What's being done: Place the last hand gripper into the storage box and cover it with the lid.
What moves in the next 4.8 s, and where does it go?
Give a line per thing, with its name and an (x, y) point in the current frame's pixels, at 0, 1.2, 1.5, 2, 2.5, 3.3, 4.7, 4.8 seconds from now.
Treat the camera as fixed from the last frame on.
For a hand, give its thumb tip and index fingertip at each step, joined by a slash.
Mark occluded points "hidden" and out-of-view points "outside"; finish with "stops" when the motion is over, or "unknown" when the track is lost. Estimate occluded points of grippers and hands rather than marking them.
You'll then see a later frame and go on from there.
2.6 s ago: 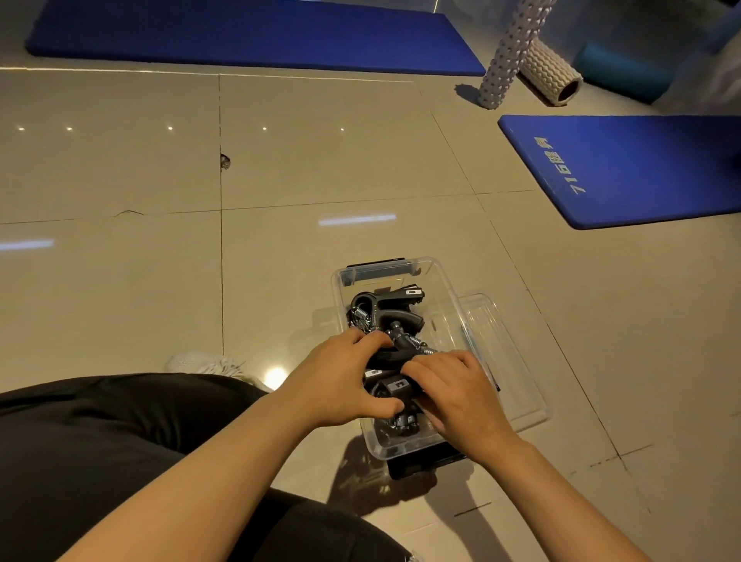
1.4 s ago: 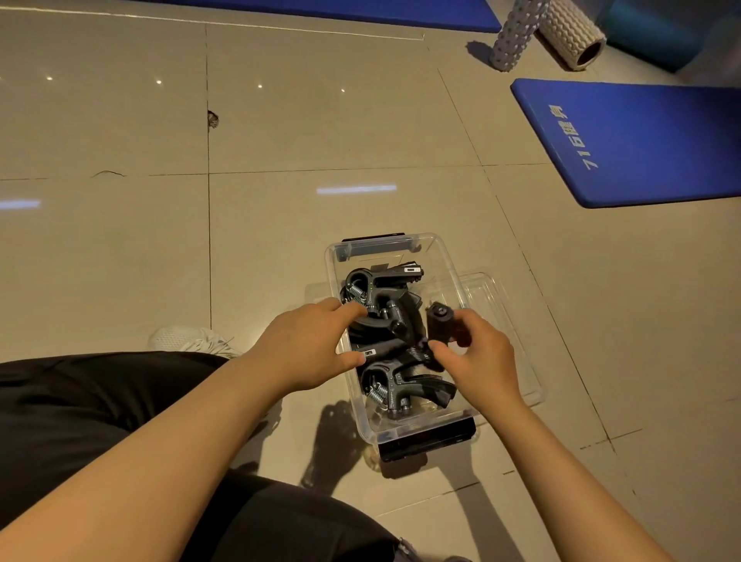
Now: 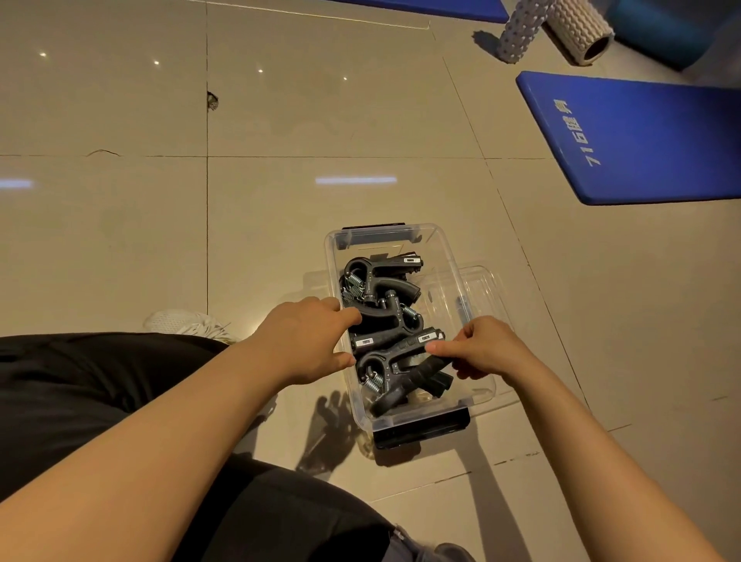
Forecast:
black hand gripper: (411, 375) (398, 371) (398, 368) (407, 361) stops
clear plastic storage box with black latches: (397, 331) (397, 331) (397, 331) (410, 329) (420, 325) (419, 332) (410, 334) (410, 334)
clear plastic lid with black handle: (477, 330) (477, 330) (477, 330) (477, 330) (490, 337) (518, 340) (411, 311) (404, 311)
left hand: (365, 345)/(369, 302) (366, 358)/(367, 317) (339, 376)/(338, 330) (422, 407)/(370, 330) (424, 419)/(388, 325) (421, 412)/(390, 324) (369, 336)/(332, 331) (369, 357)/(330, 332)
right hand: (426, 343)/(454, 358) (429, 366)/(418, 349) (428, 366)/(417, 348) (504, 367)/(513, 350) (466, 412)/(485, 381) (495, 395)/(495, 392) (489, 308)/(490, 317) (476, 318)/(479, 319)

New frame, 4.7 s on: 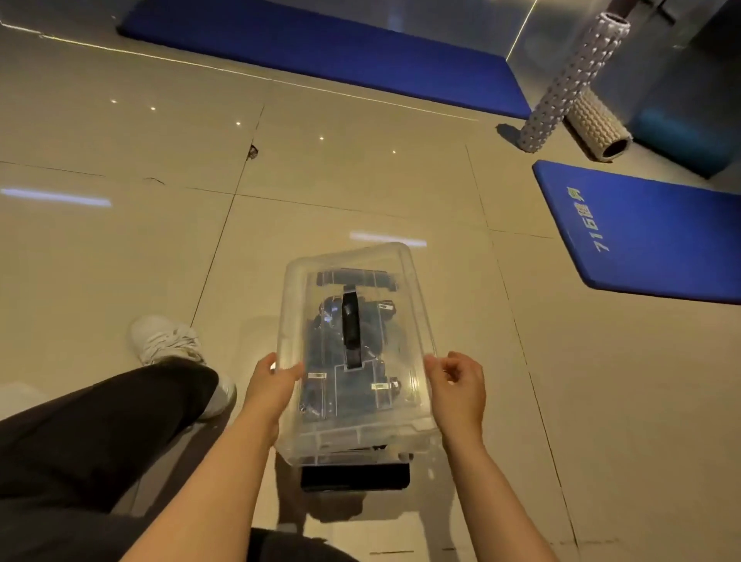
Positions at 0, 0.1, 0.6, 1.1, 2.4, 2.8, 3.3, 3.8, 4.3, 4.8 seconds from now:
clear plastic storage box with black latches: (355, 373) (355, 373) (357, 376) (374, 363) (397, 347) (398, 344) (398, 343) (398, 343) (480, 441) outside
clear plastic lid with black handle: (355, 348) (352, 348) (359, 363) (375, 353) (403, 339) (403, 336) (404, 334) (404, 334) (490, 434) outside
left hand: (309, 364)/(282, 356) (308, 387)/(280, 357) (296, 404)/(284, 363) (351, 370)/(325, 328) (332, 297)/(317, 284) (330, 294)/(319, 280) (380, 357)/(369, 303) (366, 386)/(371, 321) (434, 442)/(463, 407) outside
right hand: (430, 357)/(432, 367) (419, 366)/(425, 369) (421, 411)/(435, 394) (449, 372)/(451, 356) (470, 388)/(489, 397) (474, 389)/(495, 394) (392, 332)/(410, 303) (396, 327)/(409, 316) (483, 418)/(501, 413) outside

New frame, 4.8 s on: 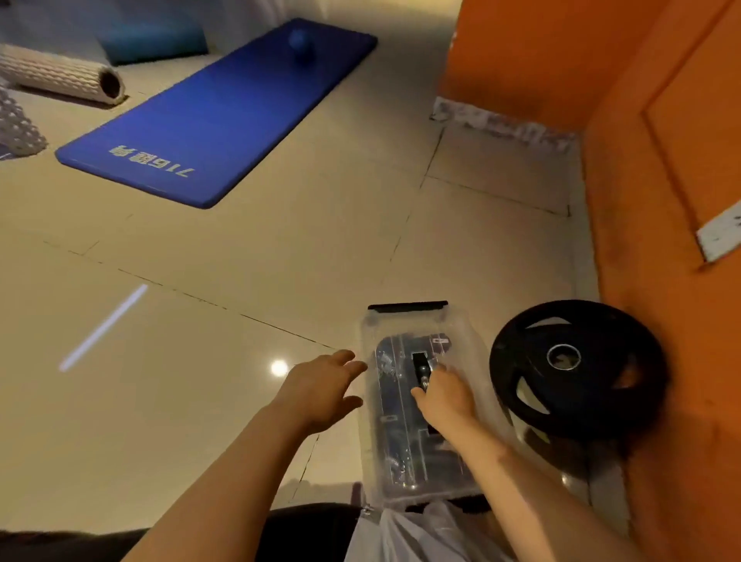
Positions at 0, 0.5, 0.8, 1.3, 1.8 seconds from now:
clear plastic storage box with black latches: (426, 411) (429, 417) (431, 422) outside outside
clear plastic lid with black handle: (428, 400) (432, 406) (435, 412) outside outside
left hand: (365, 389)/(370, 350) (347, 404)/(349, 359) (383, 491)/(368, 416) outside outside
right hand: (413, 386)/(430, 371) (426, 381)/(446, 379) (429, 399)/(440, 396) outside outside

